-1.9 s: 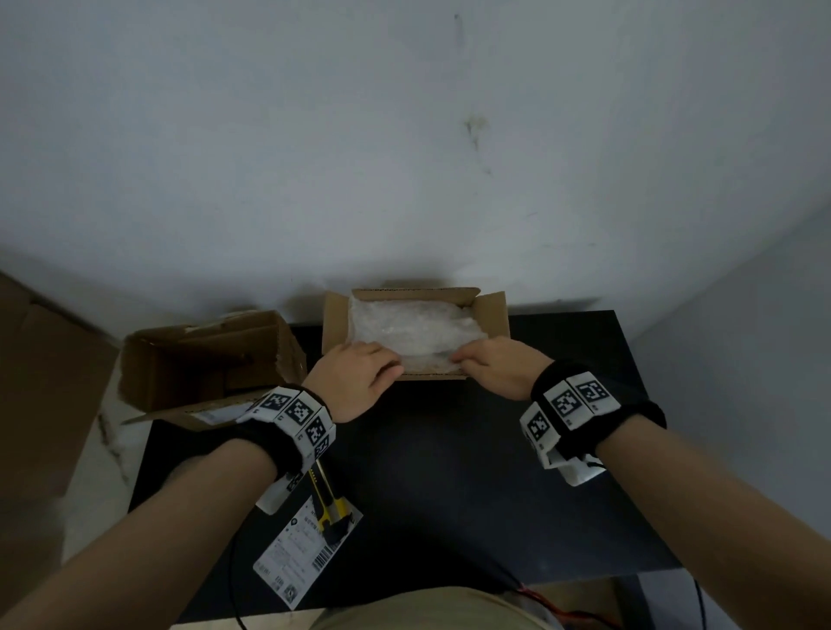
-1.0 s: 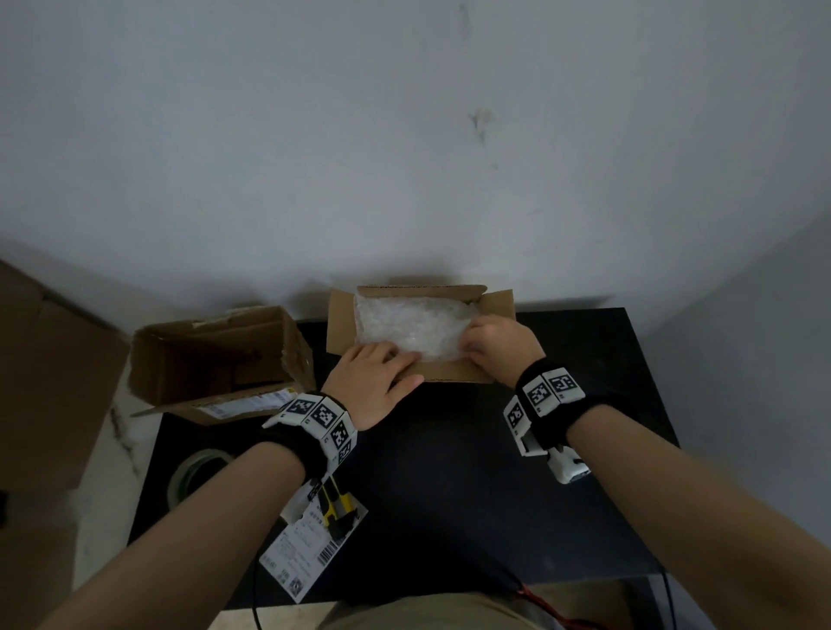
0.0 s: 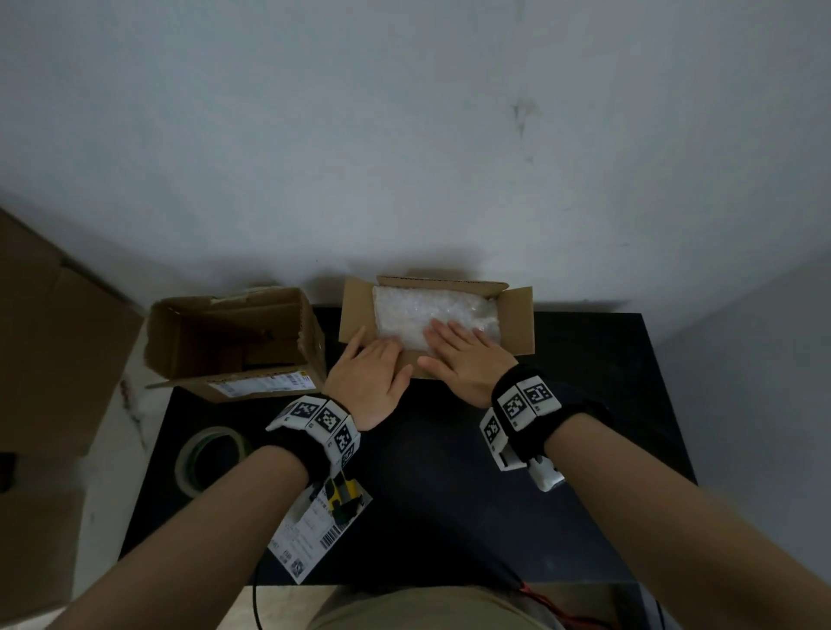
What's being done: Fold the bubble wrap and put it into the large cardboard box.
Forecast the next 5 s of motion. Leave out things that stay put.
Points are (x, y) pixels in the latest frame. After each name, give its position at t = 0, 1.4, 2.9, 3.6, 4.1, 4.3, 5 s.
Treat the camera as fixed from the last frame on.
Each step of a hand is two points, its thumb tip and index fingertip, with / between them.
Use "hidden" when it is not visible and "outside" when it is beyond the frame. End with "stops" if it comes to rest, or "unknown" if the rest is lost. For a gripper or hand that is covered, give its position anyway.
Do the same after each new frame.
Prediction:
plain brown cardboard box: (436, 326) (436, 326) (436, 326) (438, 329) (442, 348) stops
left hand: (411, 364)/(403, 346) (425, 348)/(418, 324) (435, 380)/(434, 363) (406, 373)/(402, 354) (403, 396)/(406, 385) (394, 394)/(402, 378) (391, 373)/(386, 327)
right hand: (422, 361)/(425, 328) (431, 347)/(435, 306) (457, 382)/(464, 360) (466, 374)/(483, 373) (474, 392)/(489, 383) (475, 401)/(493, 376) (485, 373)/(505, 333)

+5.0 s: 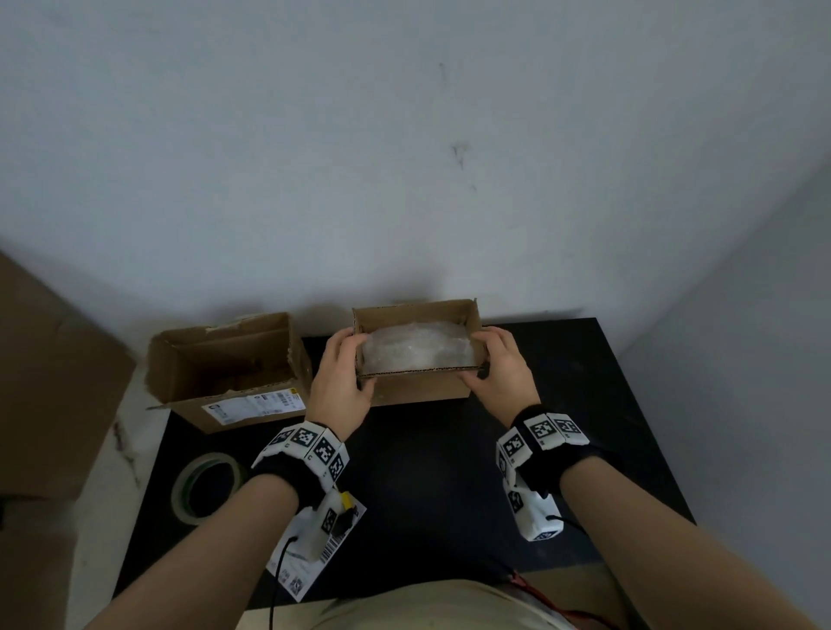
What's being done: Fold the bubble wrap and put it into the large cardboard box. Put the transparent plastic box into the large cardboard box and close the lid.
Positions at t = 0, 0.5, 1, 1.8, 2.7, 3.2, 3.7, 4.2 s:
left hand: (375, 380)/(367, 338) (370, 377)/(378, 370) (374, 378)/(386, 362) (374, 348)/(350, 303) (400, 369)/(389, 331) (400, 372)/(397, 337) (365, 390)/(377, 367) (234, 479)/(241, 462)
right hand: (459, 372)/(473, 335) (473, 307)/(463, 303) (466, 324)/(441, 301) (463, 349)/(460, 284) (441, 370)/(439, 337) (440, 368)/(435, 342) (408, 393)/(408, 379) (269, 471)/(280, 449)

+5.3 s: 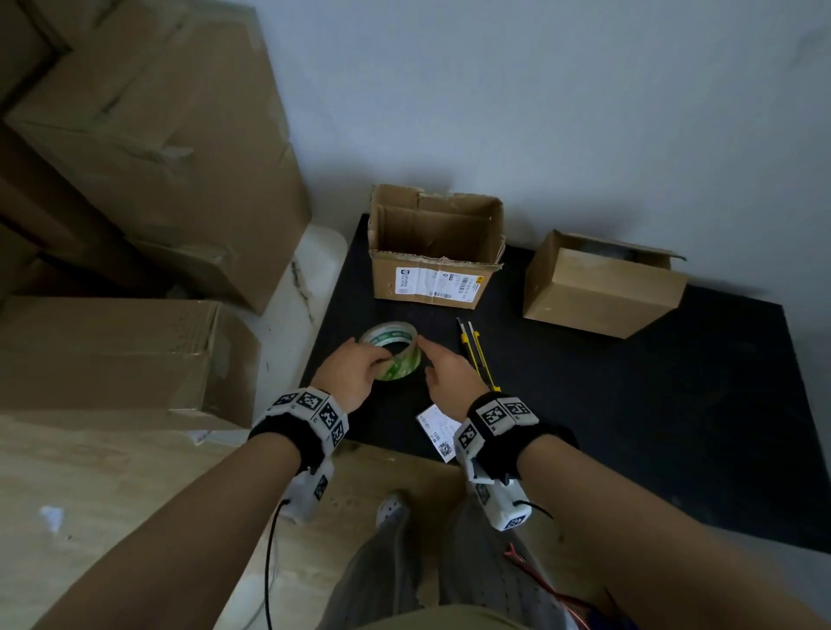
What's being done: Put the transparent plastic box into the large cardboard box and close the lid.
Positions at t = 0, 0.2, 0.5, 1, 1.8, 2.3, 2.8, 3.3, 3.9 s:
green-printed tape roll: (391, 351) (418, 344) (466, 331) (549, 299) (596, 257) (608, 243) (604, 233) (589, 217) (589, 221)
left hand: (381, 357)/(391, 350) (409, 353)/(418, 338) (470, 334)/(474, 323) (558, 292)/(559, 284) (613, 237)/(602, 238) (630, 247)/(604, 258) (640, 236)/(591, 240) (574, 212)/(587, 196) (590, 211)/(573, 179)
right hand: (430, 369)/(417, 332) (442, 355)/(433, 319) (483, 342)/(483, 301) (582, 290)/(576, 278) (646, 241)/(646, 226) (658, 230)/(658, 233) (725, 228)/(714, 229) (676, 268)/(689, 256) (695, 247)/(692, 255)

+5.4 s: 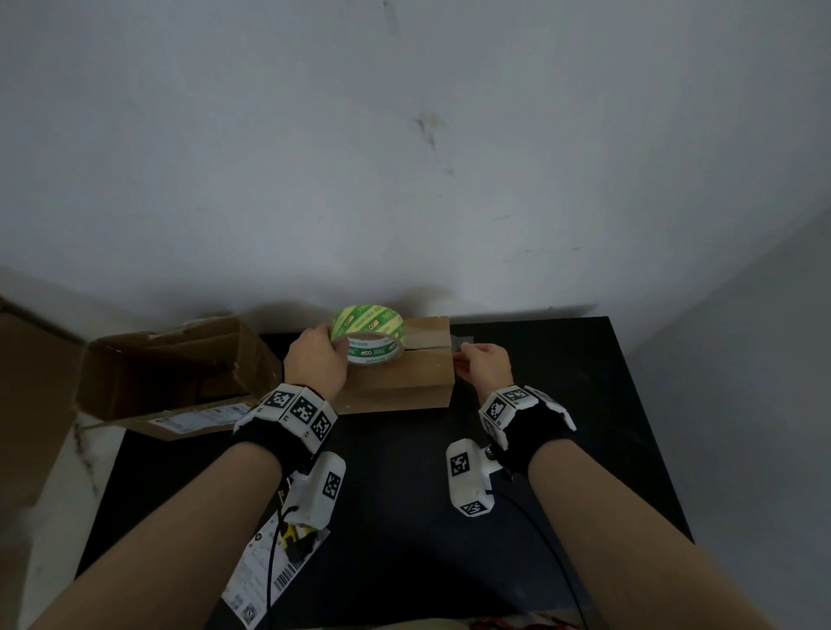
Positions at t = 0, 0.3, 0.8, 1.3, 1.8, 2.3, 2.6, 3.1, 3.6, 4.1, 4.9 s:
plain brown cardboard box: (397, 368) (396, 368) (395, 368) (385, 369) (381, 370) (412, 363) (422, 364) (427, 363) (427, 363) (431, 369) (445, 368)
green-printed tape roll: (367, 334) (367, 336) (367, 335) (378, 334) (382, 336) (351, 334) (348, 333) (346, 337) (351, 344) (346, 360) (338, 382)
left hand: (342, 333)/(336, 338) (340, 335)/(331, 337) (342, 336)/(334, 336) (359, 339)/(355, 317) (372, 325)/(365, 339) (367, 320)/(350, 332) (370, 326)/(346, 335) (358, 328)/(335, 344) (362, 334)/(347, 349) (365, 345)/(355, 355) (344, 364)/(350, 366)
right hand: (463, 346)/(459, 348) (453, 341)/(454, 352) (469, 348)/(474, 313) (397, 395)/(431, 318) (394, 392)/(415, 309) (425, 398)/(449, 315) (435, 400)/(460, 316) (440, 399)/(466, 316) (440, 398)/(464, 316) (385, 404)/(423, 328) (368, 409)/(367, 336)

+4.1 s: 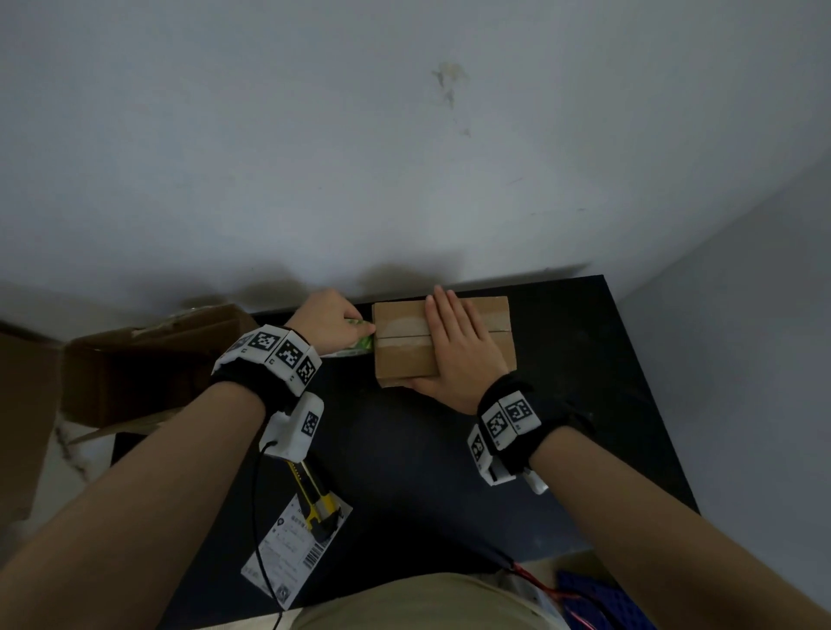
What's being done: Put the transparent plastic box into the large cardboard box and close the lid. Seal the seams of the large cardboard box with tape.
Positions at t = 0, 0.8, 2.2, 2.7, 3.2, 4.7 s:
plain brown cardboard box: (441, 342) (456, 339) (456, 334) (453, 342) stops
green-printed tape roll: (353, 339) (347, 362) (362, 366) (347, 380) (347, 380) (359, 368)
yellow and black utility knife: (314, 496) (314, 496) (314, 496) (314, 496) (296, 474) (409, 401)
white shipping label: (295, 548) (295, 548) (295, 548) (295, 548) (297, 553) (314, 552)
left hand: (373, 323)/(362, 333) (354, 345)/(357, 345) (349, 369)/(348, 354) (272, 486)/(272, 484) (270, 549)/(277, 524) (347, 357)/(352, 330)
right hand: (401, 382)/(432, 301) (382, 388)/(375, 314) (385, 373)/(382, 331) (330, 463)/(334, 440) (298, 504)/(314, 463) (415, 438)/(420, 404)

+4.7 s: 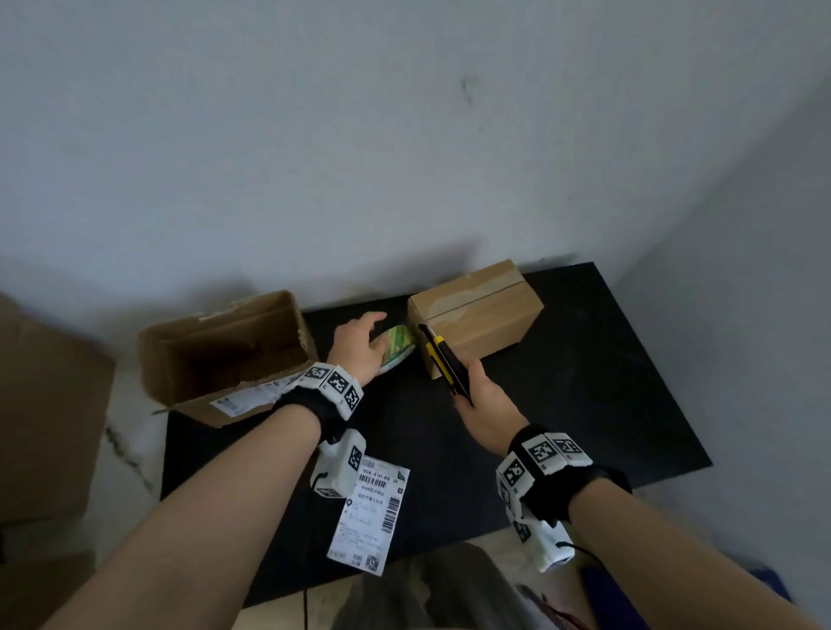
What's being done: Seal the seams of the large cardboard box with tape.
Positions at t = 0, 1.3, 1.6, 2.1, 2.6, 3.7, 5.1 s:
plain brown cardboard box: (475, 316) (475, 316) (467, 315) (450, 305) (443, 306) stops
green-printed tape roll: (393, 347) (390, 362) (392, 362) (400, 371) (401, 374) (393, 381) (390, 389)
yellow and black utility knife: (445, 364) (427, 359) (423, 361) (429, 364) (437, 368) (425, 422) (433, 428)
left hand: (384, 334)/(385, 313) (393, 331)/(395, 330) (394, 335)/(397, 336) (402, 340)/(404, 342) (404, 344)/(403, 345) (397, 346)/(398, 345) (396, 351)/(396, 351)
right hand: (454, 395)/(454, 368) (452, 409)/(445, 352) (449, 397)/(443, 352) (461, 406)/(452, 353) (471, 410)/(458, 358) (436, 441)/(437, 420) (428, 348)/(421, 314)

